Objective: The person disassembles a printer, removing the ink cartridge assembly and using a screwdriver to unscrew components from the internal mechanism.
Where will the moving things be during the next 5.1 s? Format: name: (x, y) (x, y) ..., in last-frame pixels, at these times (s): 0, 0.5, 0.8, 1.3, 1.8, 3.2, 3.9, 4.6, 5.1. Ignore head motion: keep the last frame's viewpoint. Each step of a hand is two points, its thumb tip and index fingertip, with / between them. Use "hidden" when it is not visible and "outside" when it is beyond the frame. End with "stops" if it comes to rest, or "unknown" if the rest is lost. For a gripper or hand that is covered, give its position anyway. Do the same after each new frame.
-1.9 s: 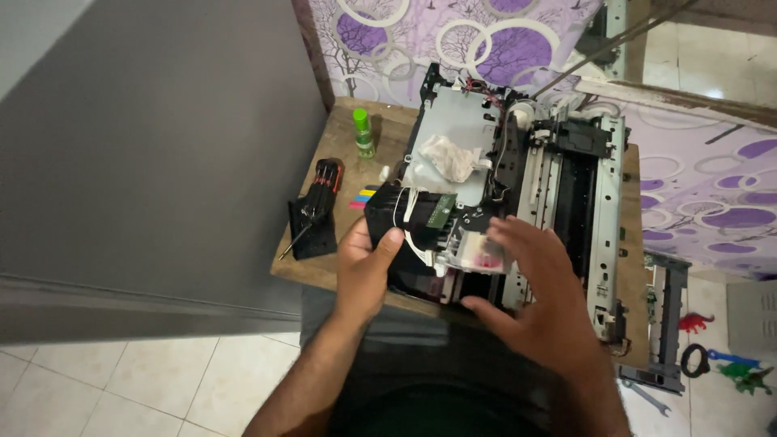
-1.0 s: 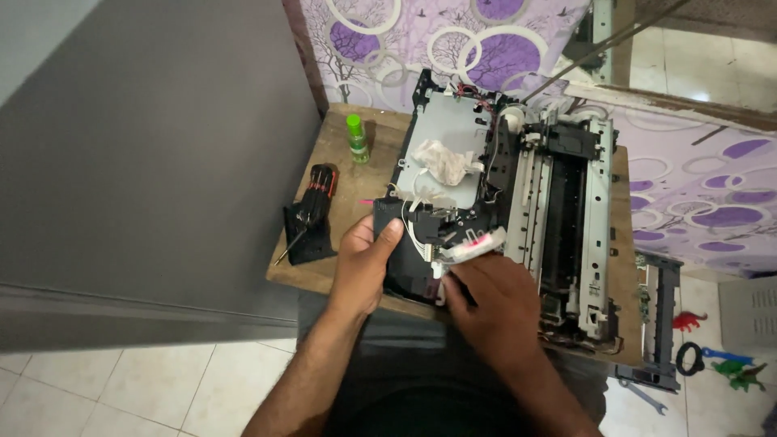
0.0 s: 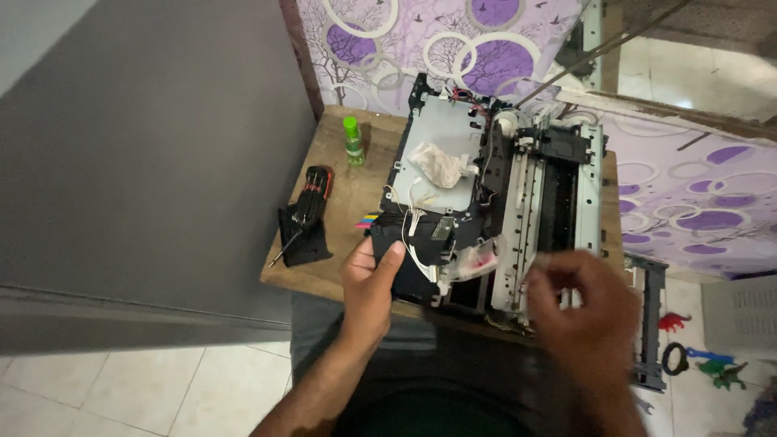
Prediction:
black ink cartridge assembly with coloured caps: (425, 243) (426, 244) (428, 242) (439, 251) (434, 252) (415, 239) (418, 245) (430, 273) (429, 290)
black and red screwdriver: (311, 200) (311, 200) (311, 200) (311, 200) (300, 232) (530, 430) (597, 307) (532, 324) (511, 335)
left hand: (399, 245)/(404, 234) (401, 248)/(408, 232) (401, 247)/(410, 229) (414, 253)/(419, 237) (412, 255)/(421, 253) (408, 257)/(392, 234) (411, 268)/(400, 258) (405, 292)/(411, 284) (399, 303)/(404, 297)
right hand: (538, 270)/(536, 270) (453, 165)/(455, 168) (461, 148)/(467, 151) (335, 183)/(326, 184) (296, 211)/(292, 218) (508, 422)/(510, 421) (576, 325)/(559, 279) (492, 333)/(524, 279) (456, 340)/(495, 269)

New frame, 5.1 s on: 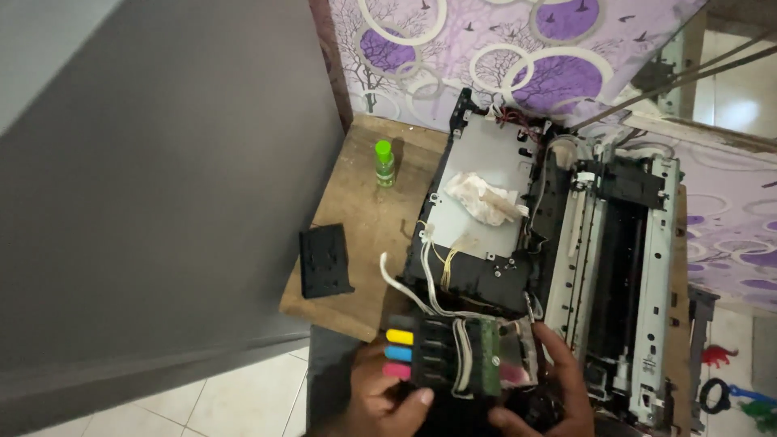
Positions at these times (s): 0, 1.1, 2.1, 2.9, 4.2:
black ink cartridge assembly with coloured caps: (461, 356) (442, 296) (474, 267) (487, 274) (433, 254)
black and red screwdriver: (549, 403) (539, 421) (566, 359) (556, 359) (496, 355)
left hand: (430, 386)/(434, 374) (389, 311)/(408, 277) (436, 258)/(427, 222) (464, 288)/(438, 222) (390, 261)/(441, 229)
right hand: (487, 410)/(536, 327) (527, 412)/(534, 341) (513, 351)/(530, 328) (506, 347)/(516, 335) (469, 361)/(472, 349)

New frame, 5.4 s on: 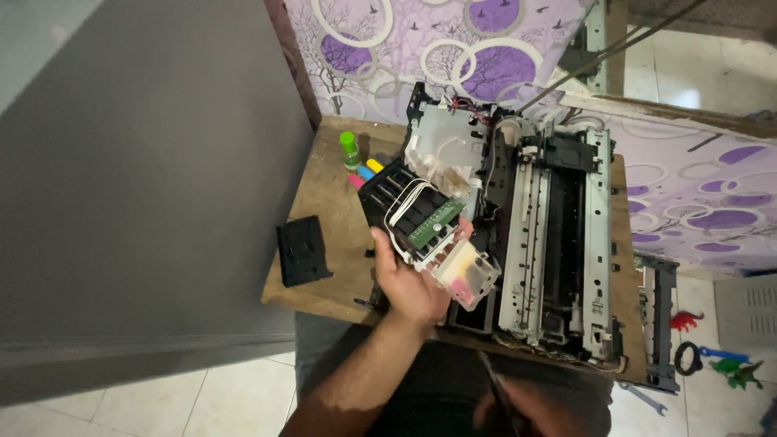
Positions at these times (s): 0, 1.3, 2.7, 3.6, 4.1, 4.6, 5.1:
black and red screwdriver: (515, 415) (511, 275) (535, 306) (523, 281) (547, 293) (542, 295) (528, 293)
left hand: (374, 232)/(428, 199) (377, 228)/(436, 198) (379, 231)/(436, 200) (377, 235)/(435, 199) (382, 237)/(435, 198) (382, 237)/(441, 204) (397, 245)/(459, 209)
right hand: (506, 401)/(485, 395) (529, 327)/(497, 262) (520, 336)/(512, 279) (553, 300)/(522, 245) (527, 321)/(532, 292) (528, 317)/(531, 271) (546, 331)/(531, 252)

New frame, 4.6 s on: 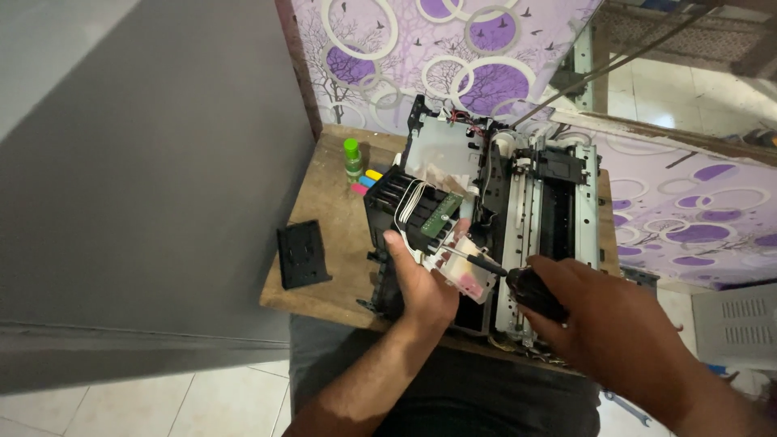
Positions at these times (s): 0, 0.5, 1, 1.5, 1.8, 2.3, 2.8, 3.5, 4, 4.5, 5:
black ink cartridge assembly with coloured caps: (420, 216) (423, 214) (420, 215) (425, 217) (431, 217) (428, 216) (425, 215) (429, 217) (446, 212) (441, 213) (435, 212)
black and red screwdriver: (539, 295) (526, 293) (550, 262) (557, 286) (595, 282) (586, 291) (560, 299) (570, 293) (601, 288) (589, 265) (576, 282)
left hand: (386, 239)/(442, 209) (401, 245)/(460, 213) (400, 235)/(461, 215) (404, 233)/(468, 217) (406, 231)/(466, 212) (402, 229)/(461, 208) (399, 227)/(455, 206) (400, 227)/(465, 204) (410, 222)/(476, 203) (404, 219)/(470, 201) (400, 217)/(462, 200)
right hand: (526, 316)/(529, 273) (544, 329)/(530, 254) (563, 281)/(533, 243) (557, 335)/(593, 299) (751, 329)/(704, 278) (652, 349)/(621, 280) (653, 369)/(609, 267) (611, 292)/(607, 259) (652, 356)/(690, 282) (706, 295)/(675, 243) (584, 332)/(606, 265)

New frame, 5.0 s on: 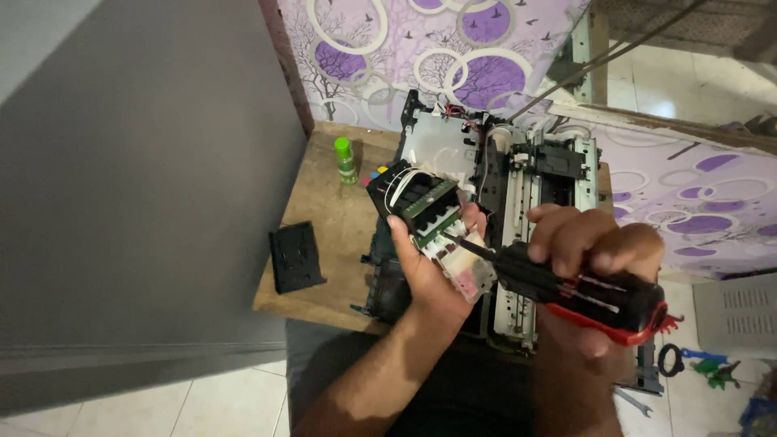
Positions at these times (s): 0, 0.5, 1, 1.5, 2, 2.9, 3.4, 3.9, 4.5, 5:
black and red screwdriver: (571, 291) (581, 289) (584, 291) (701, 409) (697, 387) (687, 333) (604, 283) (617, 303) (606, 296) (569, 297)
left hand: (389, 218)/(454, 199) (398, 221)/(460, 201) (399, 224)/(467, 206) (396, 234)/(466, 215) (393, 231)/(458, 220) (402, 235)/(471, 219) (404, 231)/(471, 216) (403, 231)/(467, 213) (405, 229)/(473, 216) (400, 226)/(457, 207)
right hand: (579, 345)/(603, 273) (596, 356)/(636, 272) (638, 341)/(653, 282) (724, 412)/(694, 373) outside/(667, 421) (740, 353)/(693, 305) (640, 292)/(611, 260) (675, 348)/(620, 276) (660, 334)/(608, 271) (600, 349)/(611, 263)

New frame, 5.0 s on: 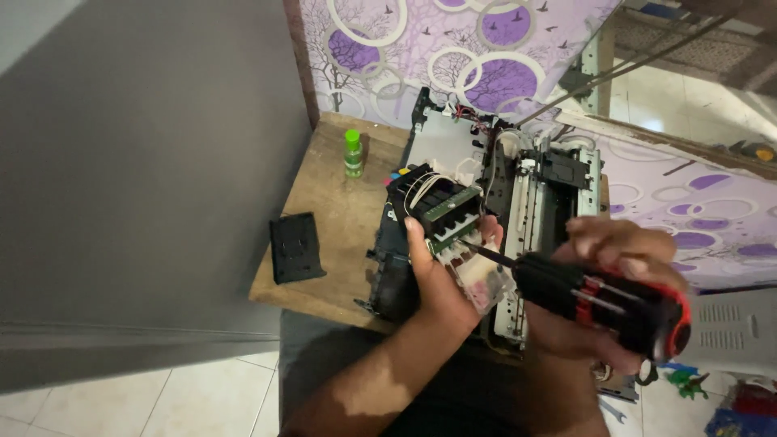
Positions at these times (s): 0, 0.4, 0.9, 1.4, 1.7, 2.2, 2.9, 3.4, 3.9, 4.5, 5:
black and red screwdriver: (589, 301) (601, 285) (586, 292) (585, 310) (574, 285) (583, 309) (585, 328) outside (617, 274) (603, 270) (608, 266)
left hand: (407, 223)/(465, 208) (407, 224)/(473, 213) (401, 223)/(461, 208) (400, 223)/(456, 203) (395, 222)/(455, 202) (398, 222)/(461, 205) (400, 226)/(459, 210) (401, 238)/(452, 216) (404, 231)/(445, 226) (404, 230)/(451, 220) (402, 235)/(460, 229)
right hand: (619, 354)/(633, 270) (636, 327)/(700, 295) (701, 359)/(670, 286) (674, 423)/(664, 305) (711, 343)/(730, 269) (635, 398)/(652, 304) (749, 425)/(645, 319) outside (649, 224)/(615, 242) (610, 225)/(605, 235) (610, 244)/(617, 242)

